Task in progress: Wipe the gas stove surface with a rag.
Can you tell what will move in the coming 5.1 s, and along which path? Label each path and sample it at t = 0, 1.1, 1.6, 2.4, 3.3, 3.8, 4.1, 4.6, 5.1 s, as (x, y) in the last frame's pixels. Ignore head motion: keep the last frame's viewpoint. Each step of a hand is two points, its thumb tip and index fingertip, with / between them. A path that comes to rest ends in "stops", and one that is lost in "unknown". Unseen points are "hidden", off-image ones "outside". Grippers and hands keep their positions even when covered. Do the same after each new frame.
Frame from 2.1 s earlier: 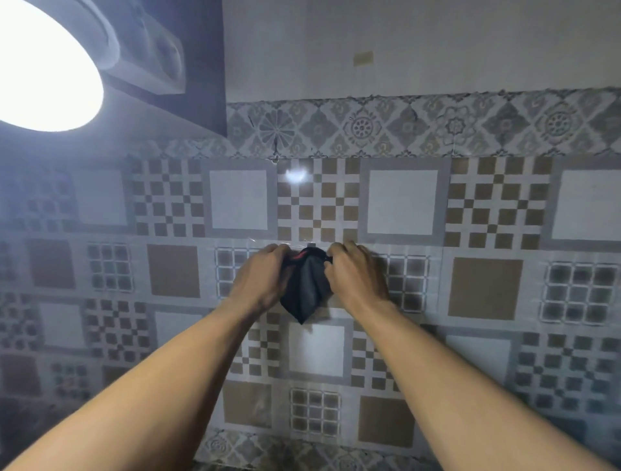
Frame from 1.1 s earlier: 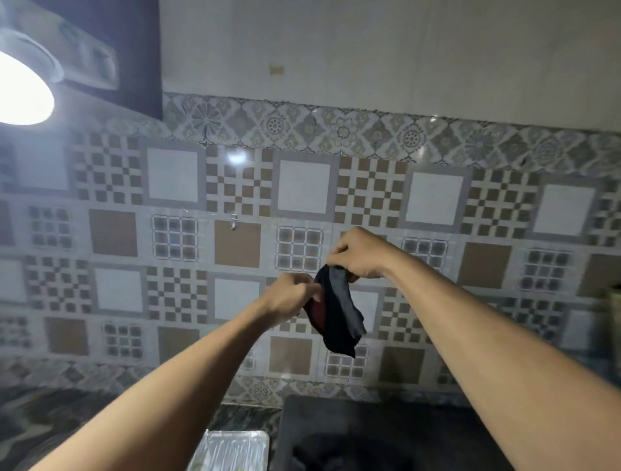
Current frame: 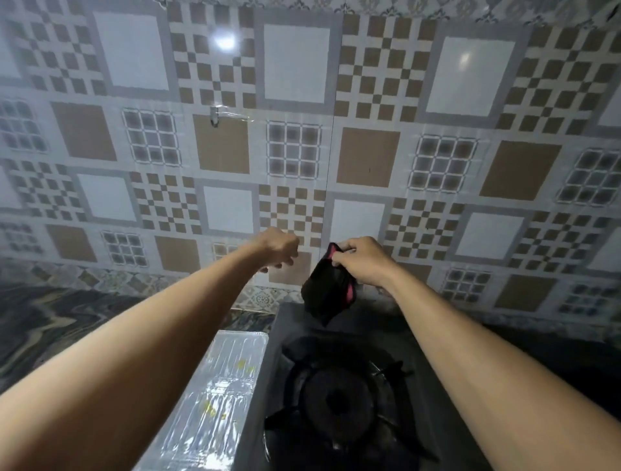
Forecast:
dark grey and red rag: (328, 286) (305, 316) (336, 319) (363, 322) (406, 336) (467, 341) (489, 343) (427, 380) (476, 394)
left hand: (291, 249)/(298, 263) (288, 331)/(286, 297) (293, 325)/(292, 292) (306, 338)/(300, 308) (324, 340)/(315, 311) (326, 338)/(314, 310) (323, 339)/(313, 311) stops
right hand: (335, 259)/(332, 261) (297, 313)/(298, 301) (331, 317)/(326, 304) (360, 318)/(354, 303) (406, 327)/(395, 309) (466, 336)/(461, 318) (484, 339)/(480, 321) (420, 370)/(410, 344) (459, 388)/(456, 359)

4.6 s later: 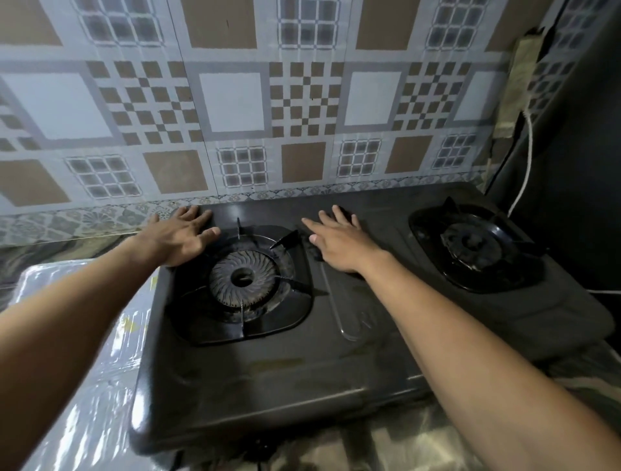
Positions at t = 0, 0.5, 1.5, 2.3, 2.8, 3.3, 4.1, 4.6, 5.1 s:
dark grey and red rag: (322, 241) (361, 240) (377, 244) (366, 280) (358, 297) (366, 309) (379, 302) (380, 265) (374, 213)
left hand: (218, 227)/(209, 207) (218, 227)/(208, 209) (215, 227)/(208, 209) (215, 227)/(209, 210) (216, 228)/(210, 211) (217, 228)/(212, 212) (238, 215)/(230, 203) (350, 225)/(334, 193) (346, 226)/(334, 200)
right hand: (314, 234)/(306, 215) (347, 239)/(346, 218) (364, 242)/(364, 221) (348, 281)/(352, 252) (342, 293)/(342, 263) (347, 312)/(351, 278) (376, 298)/(373, 269) (379, 262)/(372, 238) (377, 222)/(371, 200)

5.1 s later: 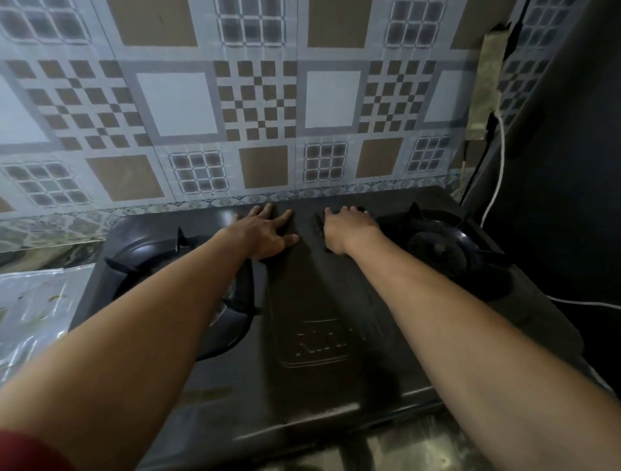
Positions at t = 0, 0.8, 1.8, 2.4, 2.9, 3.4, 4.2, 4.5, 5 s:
dark grey and red rag: (332, 221) (402, 198) (386, 197) (334, 217) (329, 264) (348, 297) (349, 323) (404, 333) (396, 329)
left hand: (298, 236)/(290, 207) (315, 236)/(297, 203) (315, 237)/(297, 204) (286, 258)/(268, 217) (288, 261)/(266, 218) (285, 262)/(265, 220) (287, 260)/(265, 221) (287, 258)/(264, 219) (318, 289)/(307, 245)
right hand: (333, 232)/(330, 208) (405, 199)/(391, 191) (391, 194)/(379, 188) (335, 213)/(326, 201) (322, 266)/(314, 243) (345, 289)/(336, 263) (345, 321)/(336, 288) (401, 332)/(389, 298) (396, 328)/(388, 297)

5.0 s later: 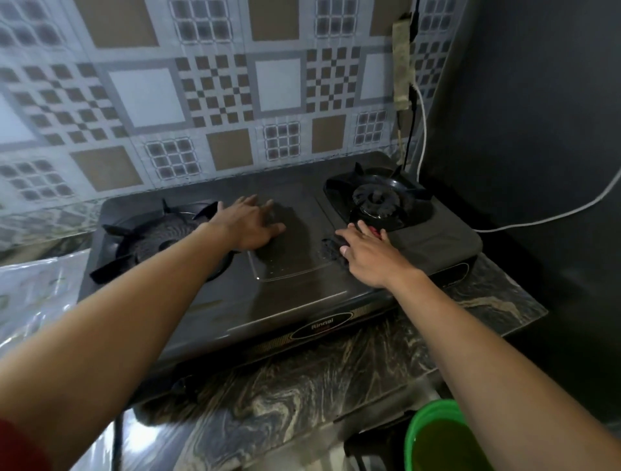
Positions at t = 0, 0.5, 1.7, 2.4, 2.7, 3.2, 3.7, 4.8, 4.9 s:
dark grey and red rag: (345, 248) (343, 254) (367, 269) (440, 233) (430, 240) (330, 266) (265, 288) (115, 352) (117, 351)
left hand: (282, 225)/(271, 197) (295, 291)/(274, 244) (295, 291)/(275, 246) (293, 290)/(275, 245) (294, 292)/(273, 245) (214, 328)/(204, 279) (102, 364)/(86, 306) (85, 390)/(81, 304) (82, 390)/(82, 303)
right hand: (344, 245)/(338, 227) (336, 255)/(330, 233) (358, 273)/(349, 248) (436, 232)/(430, 217) (414, 244)/(409, 229) (315, 273)/(309, 252) (238, 298)/(240, 272) (115, 354)/(81, 341) (113, 354)/(86, 337)

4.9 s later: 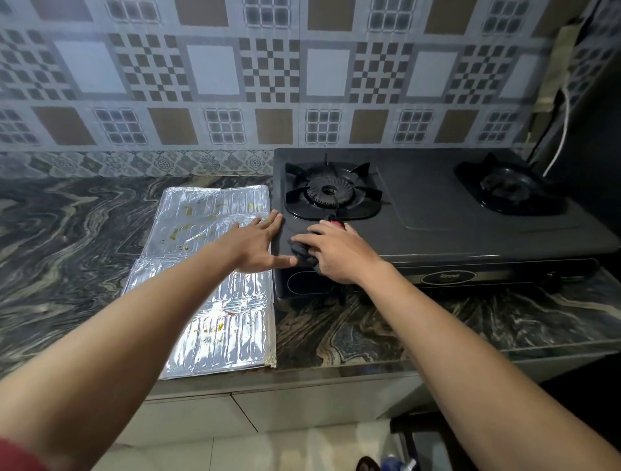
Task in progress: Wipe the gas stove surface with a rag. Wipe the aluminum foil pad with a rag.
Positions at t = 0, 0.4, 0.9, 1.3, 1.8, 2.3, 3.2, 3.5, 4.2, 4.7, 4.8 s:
dark grey and red rag: (312, 246) (387, 241) (359, 246) (297, 245) (361, 242) (391, 235) (343, 220) (347, 205) (276, 193) (175, 165) (174, 164)
left hand: (299, 261)/(281, 212) (297, 260)/(281, 211) (295, 262)/(277, 211) (294, 266)/(277, 211) (298, 264)/(277, 208) (324, 262)/(292, 214) (337, 209)/(326, 201) (342, 179)/(333, 187) (264, 146)/(258, 158) (155, 127)/(154, 139) (157, 129)/(155, 141)
right hand: (312, 246)/(293, 231) (382, 240)/(371, 224) (350, 245)/(348, 230) (294, 241)/(280, 228) (357, 238)/(348, 223) (385, 234)/(381, 219) (346, 200)/(344, 202) (337, 202)/(334, 191) (282, 173)/(274, 176) (196, 151)/(179, 137) (192, 150)/(178, 138)

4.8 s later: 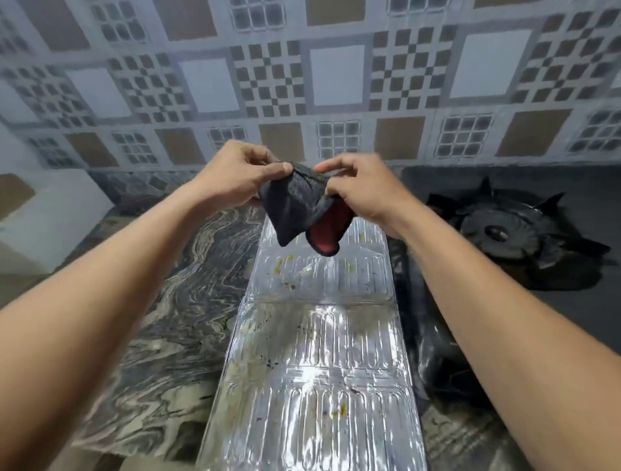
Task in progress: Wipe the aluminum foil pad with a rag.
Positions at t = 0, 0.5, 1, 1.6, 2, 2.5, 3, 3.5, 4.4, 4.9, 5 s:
dark grey and red rag: (307, 206) (308, 209) (306, 232) (316, 228) (305, 229) (296, 239) (319, 226) (345, 227) (359, 240) (337, 262) (338, 262)
left hand: (291, 163)/(286, 177) (294, 191)/(291, 197) (279, 227)/(287, 217) (274, 245)/(274, 215) (273, 247)/(273, 217) (274, 247)/(274, 218) (275, 247)/(274, 217) (275, 245)/(280, 221) (273, 256)/(278, 225) stops
right hand: (330, 187)/(314, 173) (324, 192)/(308, 187) (314, 236)/(309, 229) (300, 235)/(312, 216) (287, 231)/(289, 214) (287, 246)/(279, 227) (309, 230)/(308, 212) (332, 231)/(337, 213) (345, 242)/(354, 227) (321, 268)/(325, 244) (321, 268)/(325, 246)

